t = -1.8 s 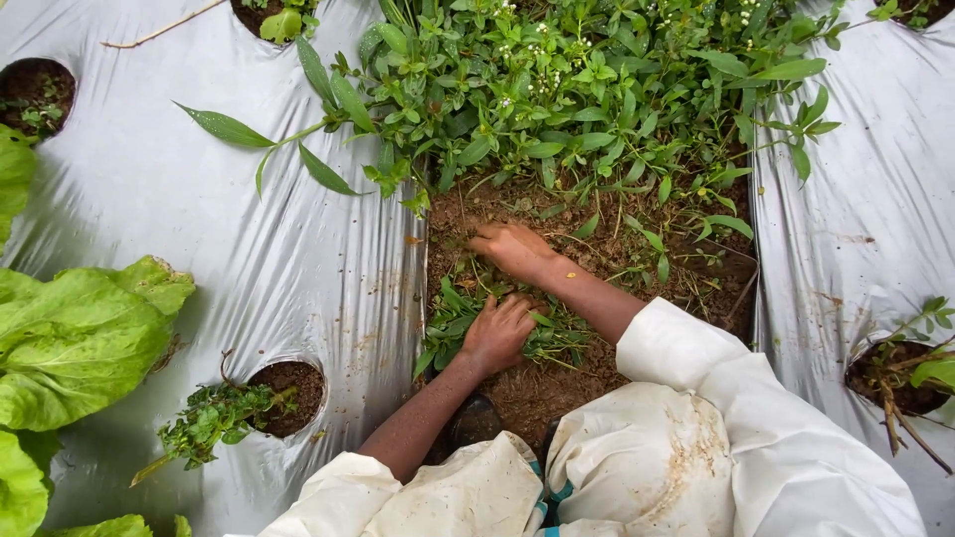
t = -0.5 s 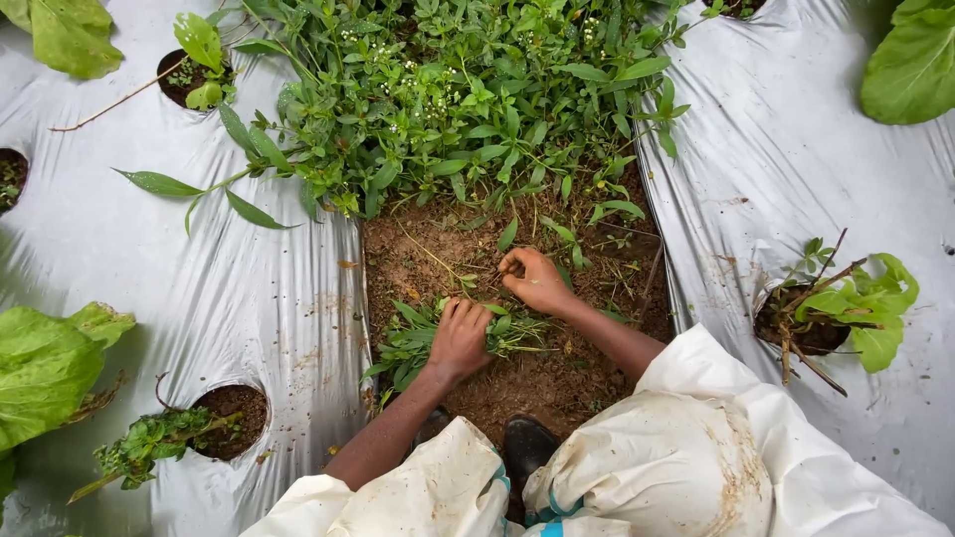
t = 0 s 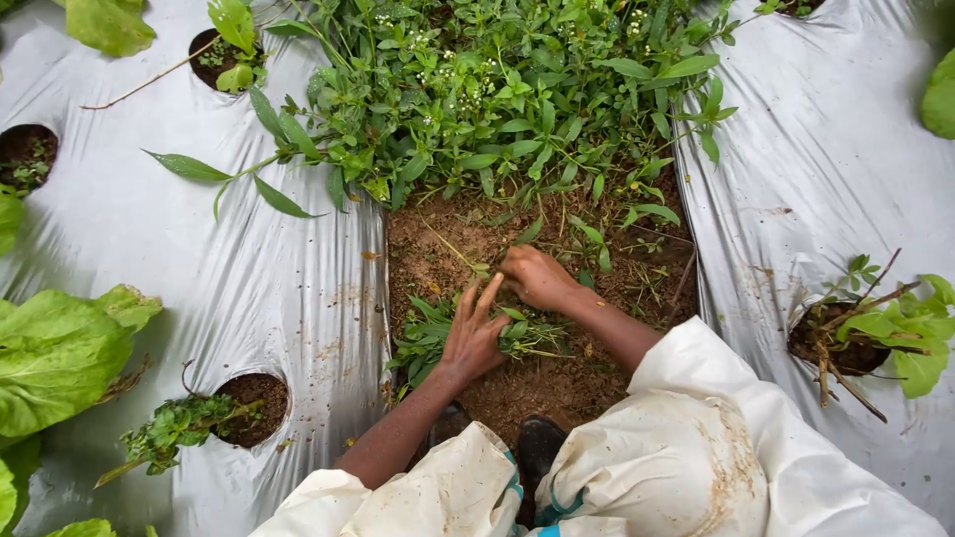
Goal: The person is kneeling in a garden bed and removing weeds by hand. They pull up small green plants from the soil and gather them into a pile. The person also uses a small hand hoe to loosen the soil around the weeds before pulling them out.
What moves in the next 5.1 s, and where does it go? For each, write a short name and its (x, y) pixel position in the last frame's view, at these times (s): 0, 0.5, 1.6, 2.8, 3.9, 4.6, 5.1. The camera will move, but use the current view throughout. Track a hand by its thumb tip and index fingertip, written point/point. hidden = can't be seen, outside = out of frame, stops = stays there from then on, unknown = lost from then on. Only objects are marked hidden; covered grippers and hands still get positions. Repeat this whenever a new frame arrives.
bunch of pulled green weeds: (463, 337) (474, 313) stops
left hand: (502, 343)/(504, 319) (507, 329)/(526, 300) stops
right hand: (506, 284)/(506, 280) (583, 263)/(603, 237) (589, 266)/(617, 254) (639, 233)/(637, 232) (616, 224)/(627, 234) (602, 244)/(617, 257) (614, 240)/(619, 251)

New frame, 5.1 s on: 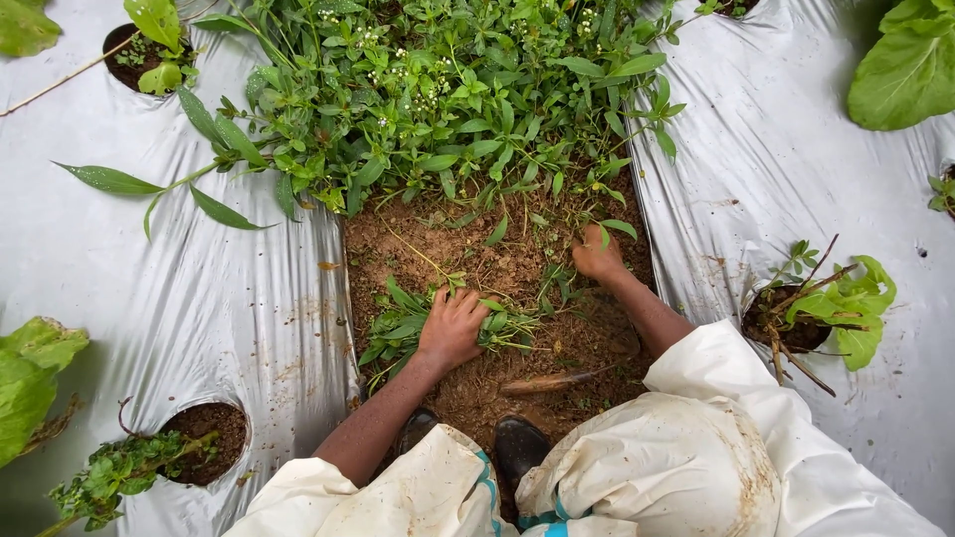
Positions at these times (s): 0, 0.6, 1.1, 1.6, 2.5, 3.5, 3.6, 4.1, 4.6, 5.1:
right hand: (576, 239)/(581, 250) (569, 229)/(571, 236) (569, 240)/(570, 250) (578, 229)/(571, 247) (579, 235)/(570, 247) (584, 247)/(580, 255) (581, 244)/(579, 253) (578, 230)/(572, 241) (585, 240)/(580, 248) (584, 221)/(581, 239)

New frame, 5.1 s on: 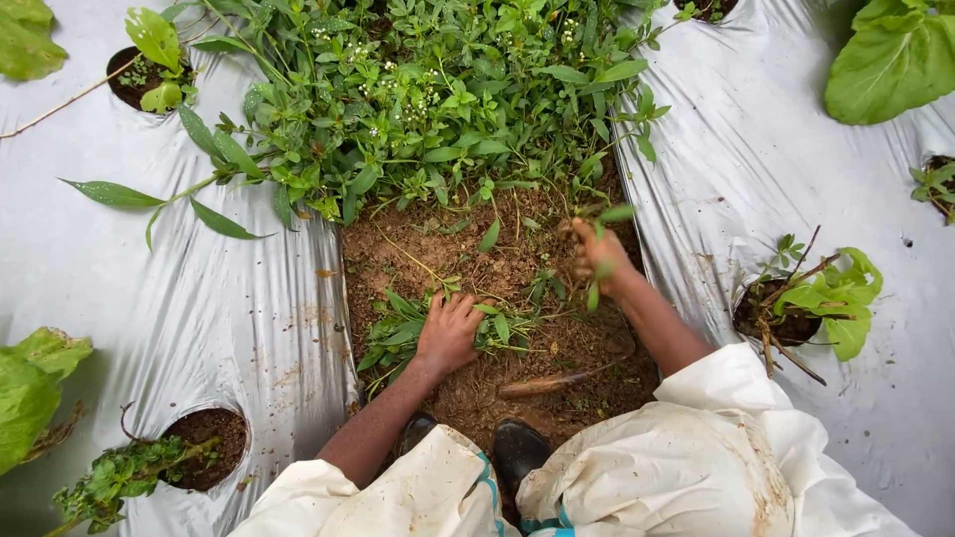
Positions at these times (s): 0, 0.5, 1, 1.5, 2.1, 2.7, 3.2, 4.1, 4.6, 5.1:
long-stemmed weed with roots: hidden hidden (589, 232) (561, 250) (495, 261) (480, 255) (472, 251) hidden hidden hidden
left hand: (476, 344)/(484, 309) (474, 346)/(484, 310) (475, 343)/(492, 305) (475, 341)/(493, 297) (467, 341)/(519, 312) (473, 346)/(519, 301) (469, 345)/(494, 297) (468, 347)/(488, 290) stops
right hand: (574, 220)/(572, 238) (582, 239)/(575, 255) (590, 246)/(586, 275) (598, 314)/(605, 353) (541, 297)/(542, 296) (506, 272)/(512, 274) (481, 278)/(489, 257) (492, 192)/(499, 192) (546, 189)/(548, 202) (544, 228)/(540, 246)

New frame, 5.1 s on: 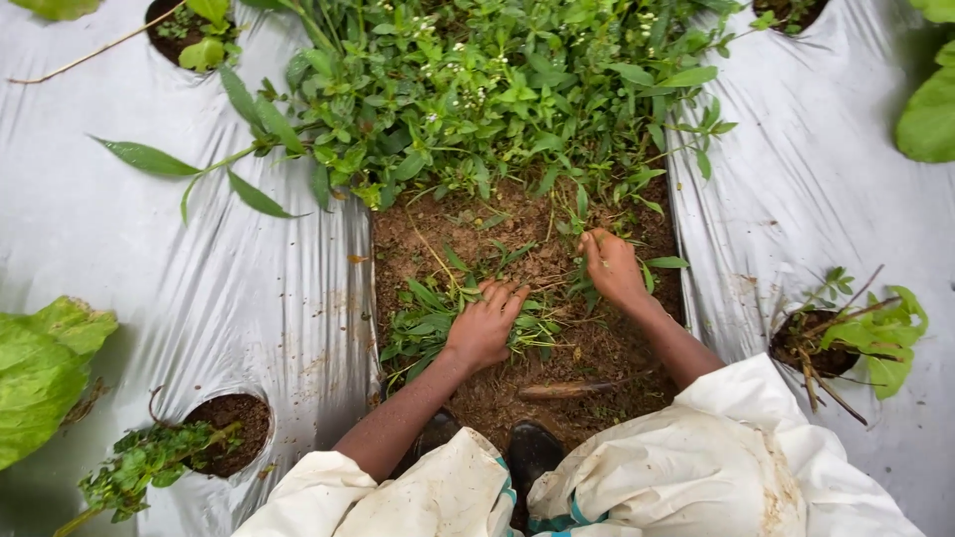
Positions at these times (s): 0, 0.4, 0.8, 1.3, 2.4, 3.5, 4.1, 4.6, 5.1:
bunch of pulled green weeds: (463, 324) (461, 321) (461, 322) (460, 323) (459, 313) (464, 316) (471, 309) (444, 254) (463, 318)
left hand: (498, 342)/(524, 289) (493, 343)/(522, 288) (491, 340)/(523, 289) (491, 341)/(523, 288) (497, 335)/(520, 269) (487, 336)/(509, 283) (486, 335)/(506, 296) (449, 292)/(430, 276) (473, 345)/(495, 305)
right hand: (588, 231)/(579, 249) (543, 224)/(567, 214) (575, 158)/(575, 169) (600, 128)/(592, 139) (510, 292)/(508, 294) (519, 290)/(513, 291) (584, 307)/(576, 263) (563, 309)/(561, 263) (602, 268)/(596, 262)

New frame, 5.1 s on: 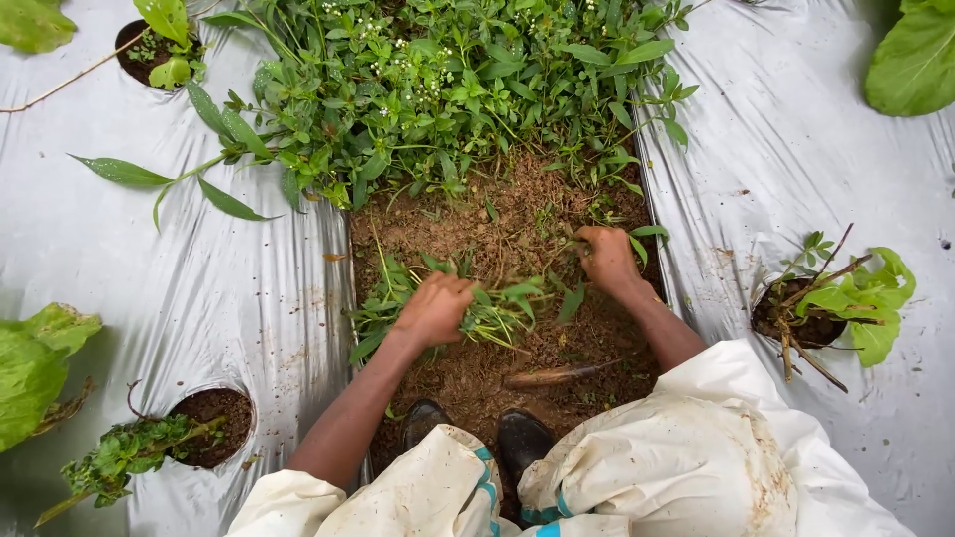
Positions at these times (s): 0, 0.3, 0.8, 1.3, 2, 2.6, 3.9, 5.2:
weed sprig with long leaves: hidden hidden hidden hidden hidden (603, 205) (608, 262) (493, 282)
left hand: (455, 333)/(474, 293) (460, 342)/(485, 302) (453, 322)/(488, 276) (463, 328)/(487, 296) (466, 335)/(482, 297) (463, 338)/(481, 298) (464, 334)/(479, 295) (464, 341)/(494, 298)
right hand: (582, 251)/(575, 245) (594, 219)/(595, 212) (503, 287)/(500, 281) (527, 226)/(550, 199) (559, 208)/(563, 195) (589, 203)/(594, 197) (596, 215)/(600, 235) (502, 293)/(508, 298)

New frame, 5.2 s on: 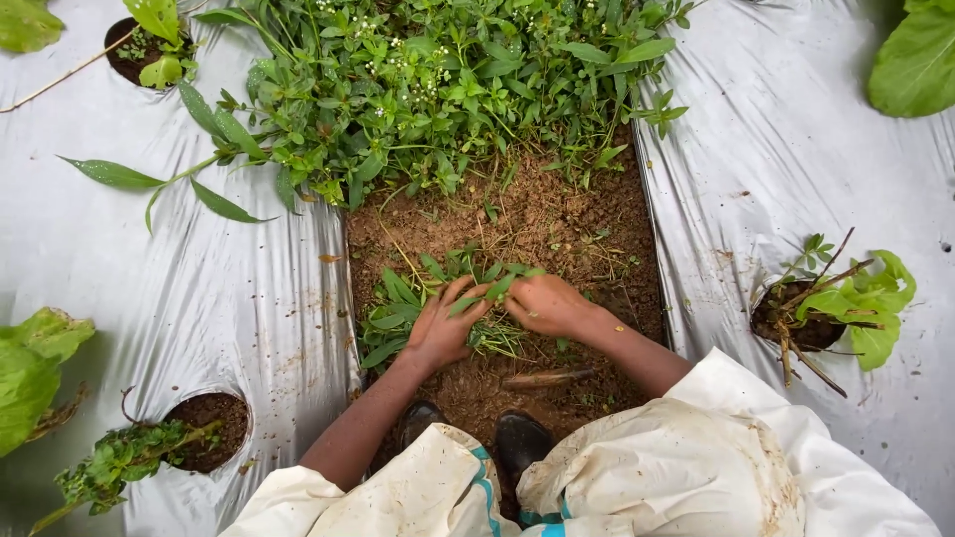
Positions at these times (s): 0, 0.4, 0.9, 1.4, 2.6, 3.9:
weed sprig with long leaves: (492, 288) (517, 286) stops
right hand: (501, 298)/(507, 302) (577, 253)/(595, 224) (580, 258)/(584, 240) (566, 259)/(584, 276) (582, 239)/(591, 244) (492, 271)/(496, 252)

